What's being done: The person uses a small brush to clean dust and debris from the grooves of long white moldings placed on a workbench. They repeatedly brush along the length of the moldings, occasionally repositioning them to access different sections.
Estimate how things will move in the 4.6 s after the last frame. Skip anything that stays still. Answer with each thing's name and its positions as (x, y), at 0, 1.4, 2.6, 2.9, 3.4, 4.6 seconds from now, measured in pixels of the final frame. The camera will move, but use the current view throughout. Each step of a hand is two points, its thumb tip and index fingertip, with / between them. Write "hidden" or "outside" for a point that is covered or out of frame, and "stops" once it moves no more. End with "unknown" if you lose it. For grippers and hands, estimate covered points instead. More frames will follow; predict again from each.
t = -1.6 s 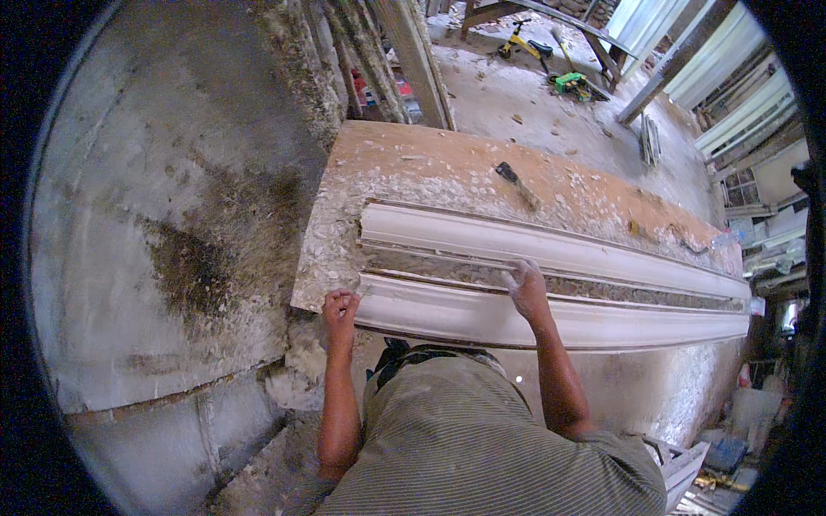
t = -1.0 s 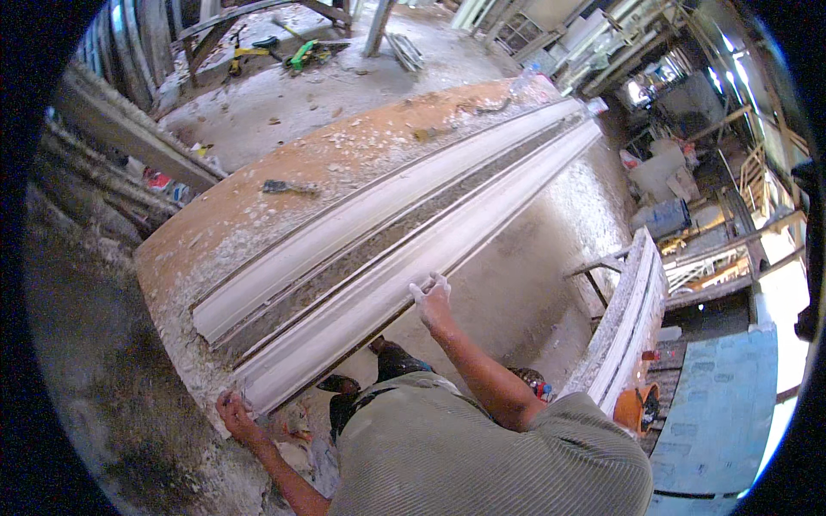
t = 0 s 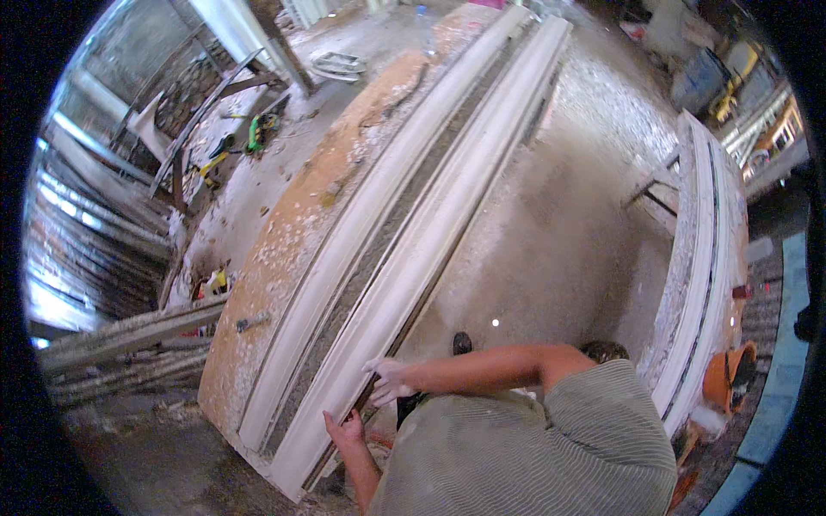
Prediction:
long white plaster molding: (419, 252) (484, 198) (436, 246) (435, 229) (441, 225) (434, 241)
left hand: (319, 407)/(330, 399) (338, 396)/(330, 416) (347, 334)/(339, 367) (350, 336)/(340, 366) (366, 346)/(352, 374) (511, 118)/(505, 116)
right hand: (365, 364)/(371, 372) (483, 137)/(489, 146) (457, 117)/(459, 116) (506, 78)/(516, 83) (509, 93)/(514, 97) (448, 95)/(451, 96)

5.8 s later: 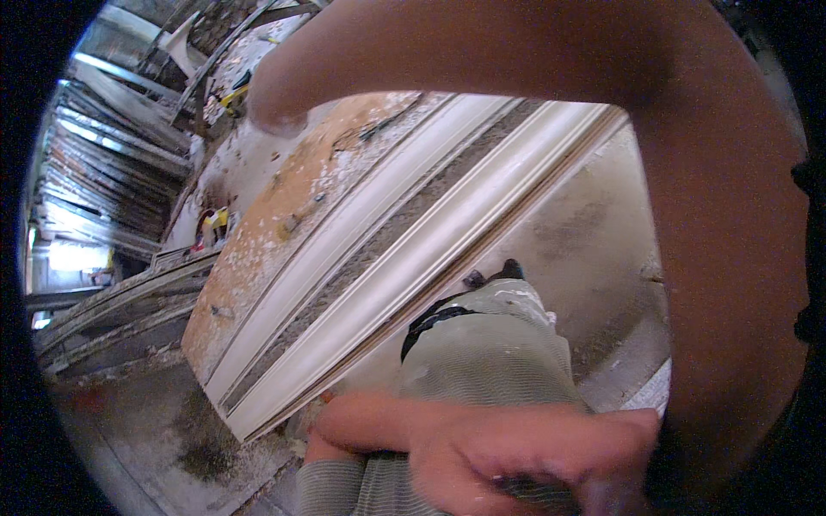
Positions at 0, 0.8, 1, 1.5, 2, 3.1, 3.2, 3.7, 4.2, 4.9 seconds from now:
left hand: outside outside (559, 495)/(578, 447) outside outside outside outside outside outside (318, 512)/(321, 494)

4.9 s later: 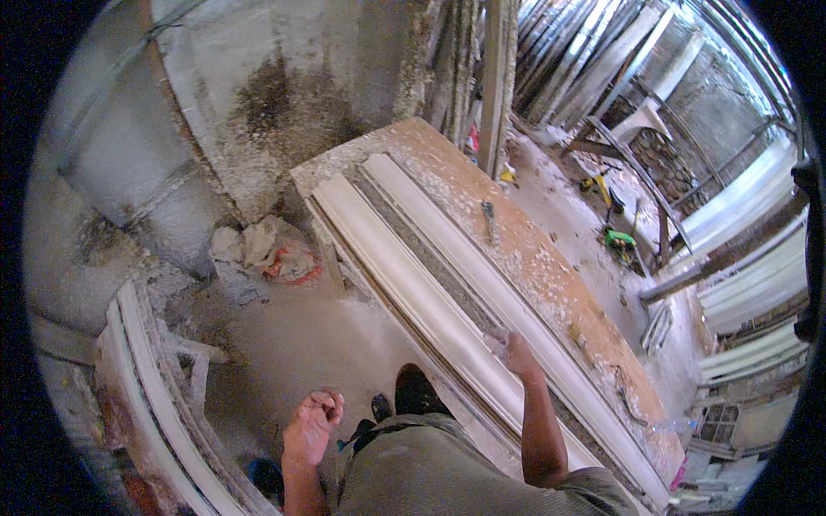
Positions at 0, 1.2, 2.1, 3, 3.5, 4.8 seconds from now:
long white plaster molding: (503, 299) (503, 299) (503, 299) (503, 299) (503, 299) (471, 280)
small dark-bladed scraper: (489, 221) (461, 274) (388, 191) (362, 170) (439, 177) (450, 184)
left hand: (306, 412)/(332, 406) (322, 206)/(330, 216) (289, 153)/(295, 161) (352, 146)/(351, 153) (361, 167)/(361, 169) (367, 167)/(367, 169)
right hand: (487, 340)/(488, 335) (464, 293)/(468, 283) (379, 200)/(385, 190) (363, 179)/(364, 178) (428, 185)/(436, 175) (430, 249)/(435, 251)

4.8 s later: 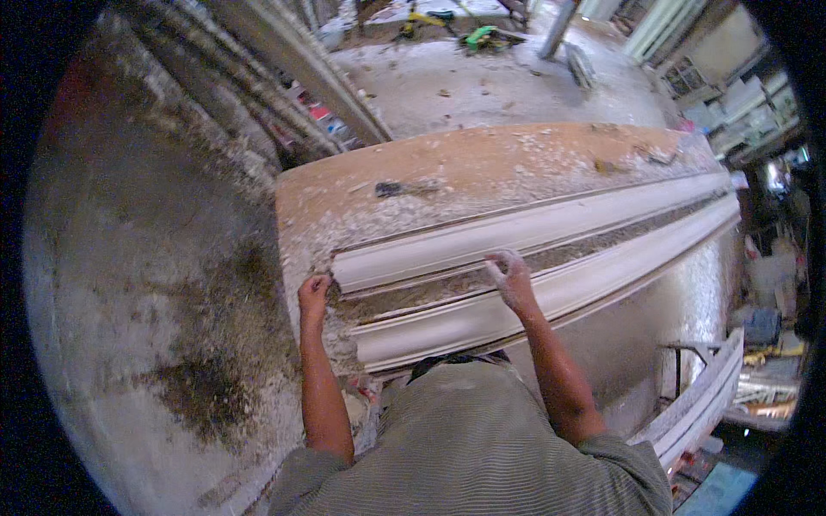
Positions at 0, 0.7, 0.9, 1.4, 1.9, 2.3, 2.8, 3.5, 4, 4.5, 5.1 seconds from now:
long white plaster molding: (523, 232) (566, 222) (565, 220) (582, 213) (626, 204) (640, 199) (636, 201) (640, 186) (618, 192) (617, 195) (603, 221)
left hand: (328, 278)/(326, 277) (308, 266)/(309, 280) (303, 270)/(311, 271) (450, 260)/(461, 262) (434, 246)/(425, 252) (436, 245)/(425, 249) (416, 251)/(410, 255) (436, 211)/(420, 222) (447, 219)/(418, 223) (473, 221)/(435, 223) (450, 254)/(415, 257)
right hand: (490, 265)/(491, 258) (503, 236)/(498, 238) (503, 231)/(496, 236) (489, 239)/(480, 242) (616, 227)/(606, 231) (658, 205)/(650, 211) (655, 201)/(649, 207) (658, 175)/(659, 187) (657, 164)/(654, 160) (670, 181)/(670, 192) (669, 201)/(670, 205)

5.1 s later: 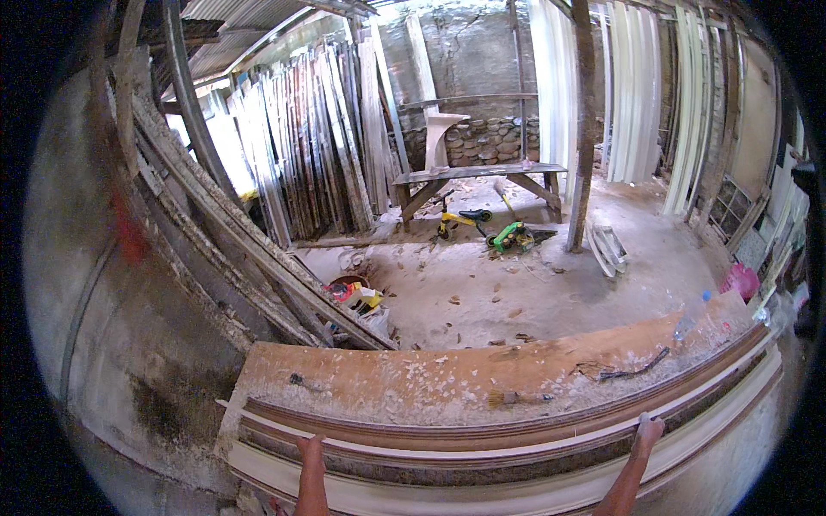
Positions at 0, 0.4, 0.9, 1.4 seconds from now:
long white plaster molding: (497, 455) (480, 443) (446, 436) (434, 434)
left hand: (323, 438)/(308, 430) (335, 420)/(314, 424) (373, 427)/(343, 423) (380, 443)/(360, 431)
right hand: (646, 417)/(652, 419) (634, 398)/(639, 405) (609, 400)/(616, 399) (593, 404)/(606, 397)

